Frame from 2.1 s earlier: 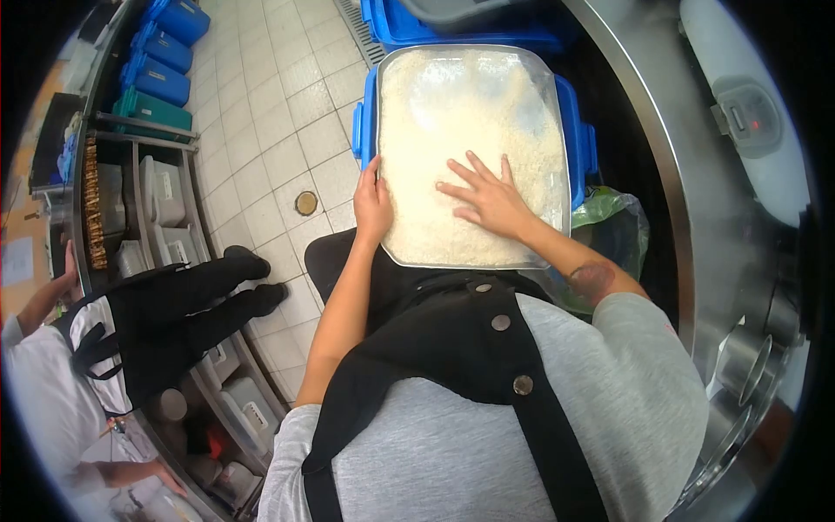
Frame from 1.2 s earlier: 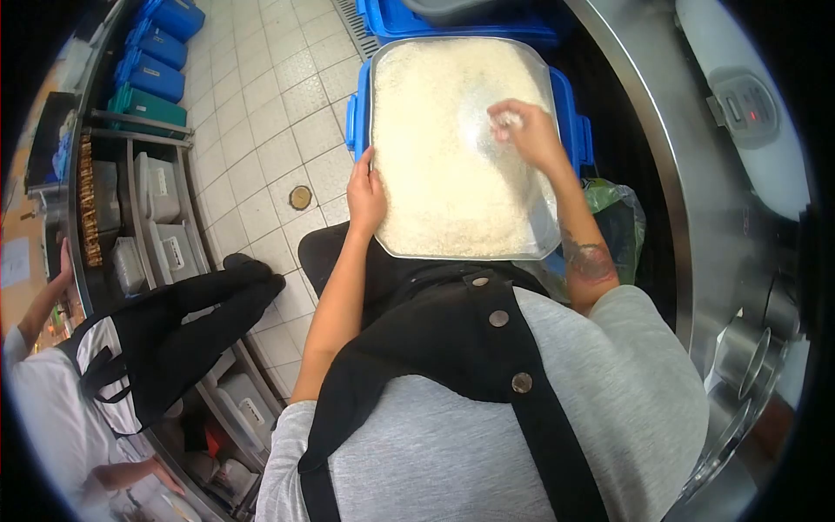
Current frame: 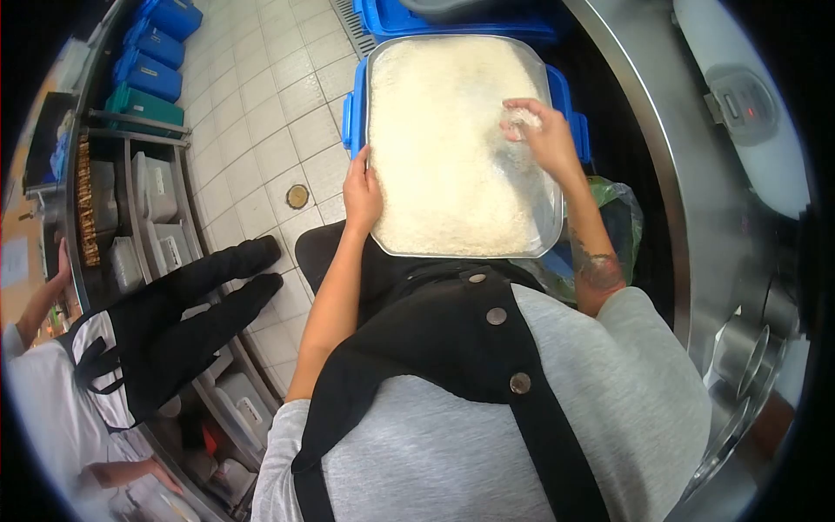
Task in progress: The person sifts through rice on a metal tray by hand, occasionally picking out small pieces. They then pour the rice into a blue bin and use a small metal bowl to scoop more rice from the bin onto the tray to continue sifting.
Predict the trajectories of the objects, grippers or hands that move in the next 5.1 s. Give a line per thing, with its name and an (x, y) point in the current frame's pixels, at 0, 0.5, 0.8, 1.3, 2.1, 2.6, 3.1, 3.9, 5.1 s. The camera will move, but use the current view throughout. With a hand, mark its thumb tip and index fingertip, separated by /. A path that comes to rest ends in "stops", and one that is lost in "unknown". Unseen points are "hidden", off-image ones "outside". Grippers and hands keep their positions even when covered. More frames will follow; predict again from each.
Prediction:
metal tray of rice: (465, 145) (463, 145) (464, 145) (462, 145) (462, 162) (463, 162) (463, 164) (460, 157) (457, 146)
right hand: (513, 131)/(507, 110) (492, 108)/(493, 84) (392, 199)/(382, 172) (464, 119)/(466, 100) (478, 151)/(473, 124) (442, 240)/(424, 231) (457, 199)/(445, 187) (482, 249)/(478, 207) (482, 135)/(467, 118)

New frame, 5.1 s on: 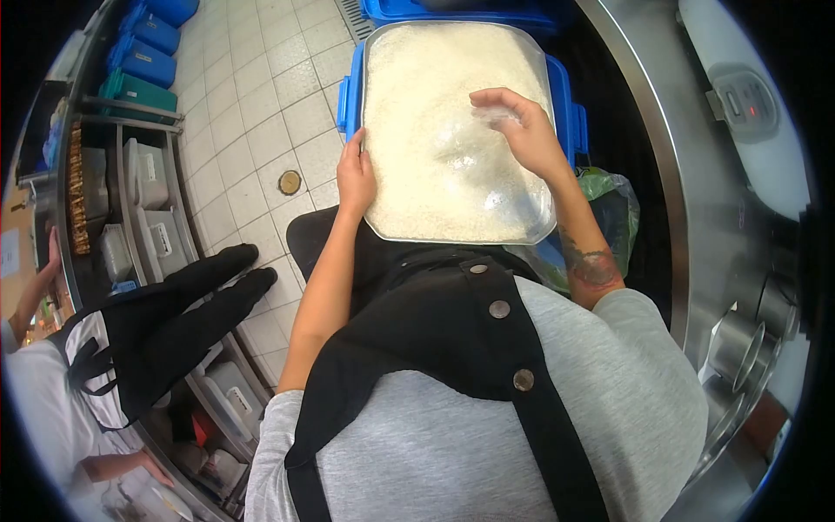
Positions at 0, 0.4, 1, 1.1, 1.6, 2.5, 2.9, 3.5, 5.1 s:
right hand: (489, 121)/(473, 103) (440, 157)/(440, 135) (426, 133)/(420, 121) (446, 119)/(443, 108) (479, 144)/(463, 124) (452, 220)/(436, 217) (453, 176)/(441, 165) (502, 139)/(490, 112) (495, 131)/(484, 108)

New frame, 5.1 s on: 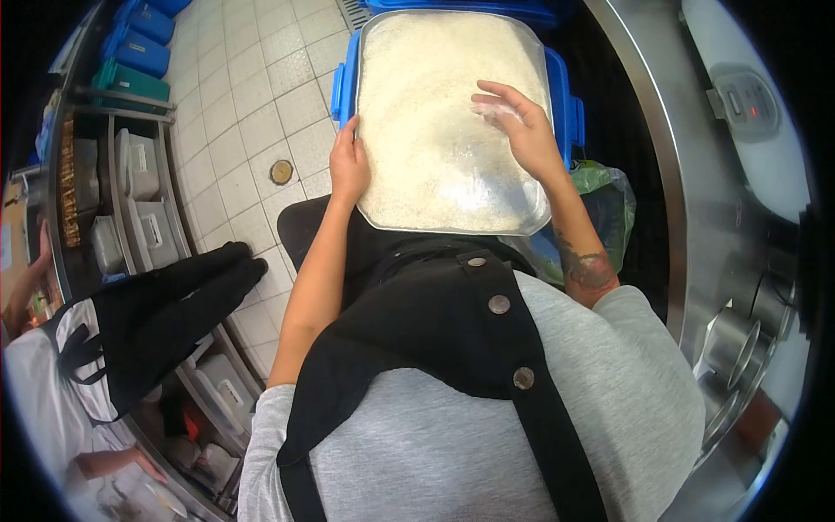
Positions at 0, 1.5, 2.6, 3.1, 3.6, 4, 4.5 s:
right hand: (489, 111)/(479, 89) (463, 150)/(447, 136) (436, 110)/(427, 96) (459, 129)/(444, 110) (460, 201)/(448, 178) (443, 122)/(441, 107) (489, 137)/(469, 118)

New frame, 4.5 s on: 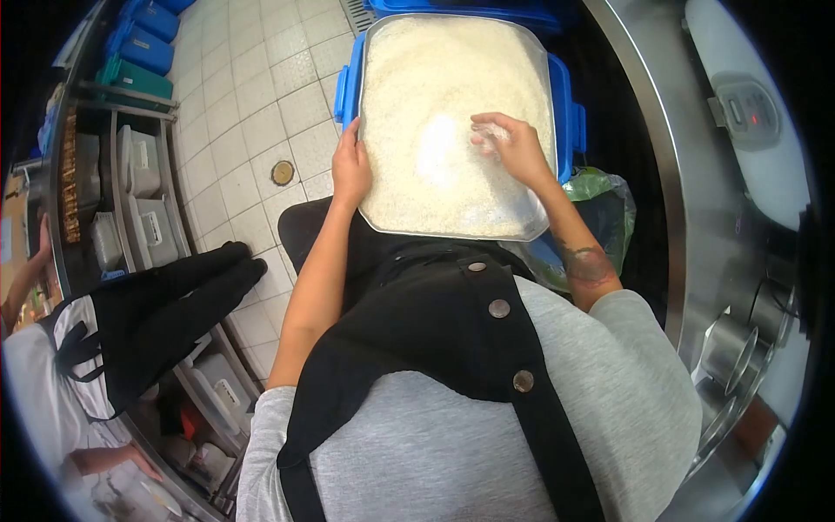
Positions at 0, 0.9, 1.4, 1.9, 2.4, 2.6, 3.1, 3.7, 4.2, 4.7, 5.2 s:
right hand: (492, 142)/(473, 123) (490, 139)/(473, 122) (448, 167)/(438, 146) (473, 91)/(456, 77) (430, 155)/(421, 139) (456, 152)/(444, 137) (488, 67)/(487, 56) (469, 138)/(462, 123) (455, 69)/(461, 53) (470, 107)/(456, 90) (453, 61)/(447, 51)

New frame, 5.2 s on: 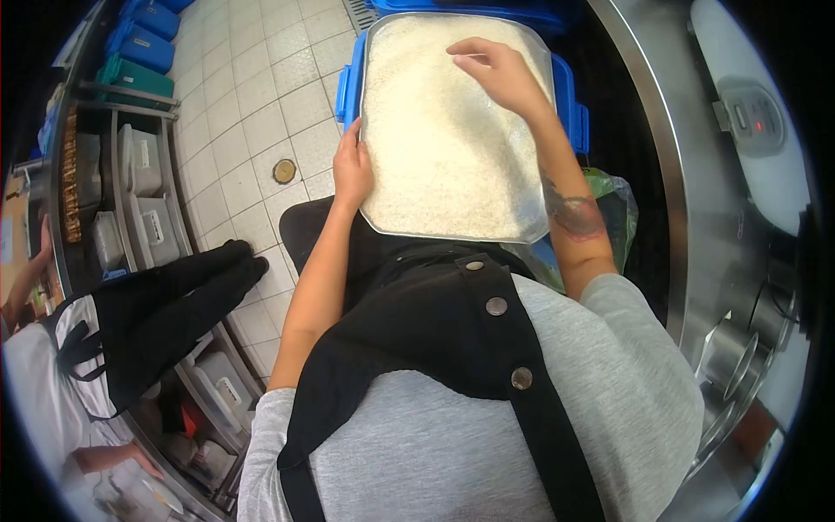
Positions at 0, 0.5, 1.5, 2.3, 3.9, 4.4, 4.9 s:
right hand: (455, 62)/(449, 51) (441, 90)/(426, 71) (451, 23)/(450, 56) (444, 127)/(430, 115) (455, 52)/(464, 36) (474, 106)/(462, 92) (492, 40)/(497, 31)

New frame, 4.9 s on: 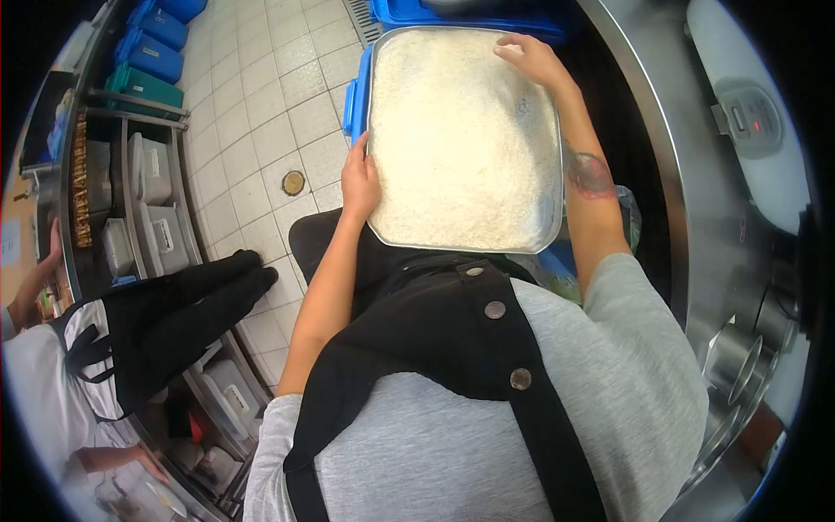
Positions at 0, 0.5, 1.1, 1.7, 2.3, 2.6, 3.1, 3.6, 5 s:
metal tray of rice: (463, 139) (462, 139) (463, 138) (463, 138) (464, 140) (464, 140) (464, 140) (464, 140) (465, 176)
right hand: (494, 52)/(499, 42) (468, 119)/(468, 108) (445, 53)/(437, 41) (451, 136)/(444, 117) (486, 69)/(478, 61) (466, 142)/(469, 125) (486, 57)/(478, 49) (448, 148)/(441, 133) (567, 166)/(565, 164)

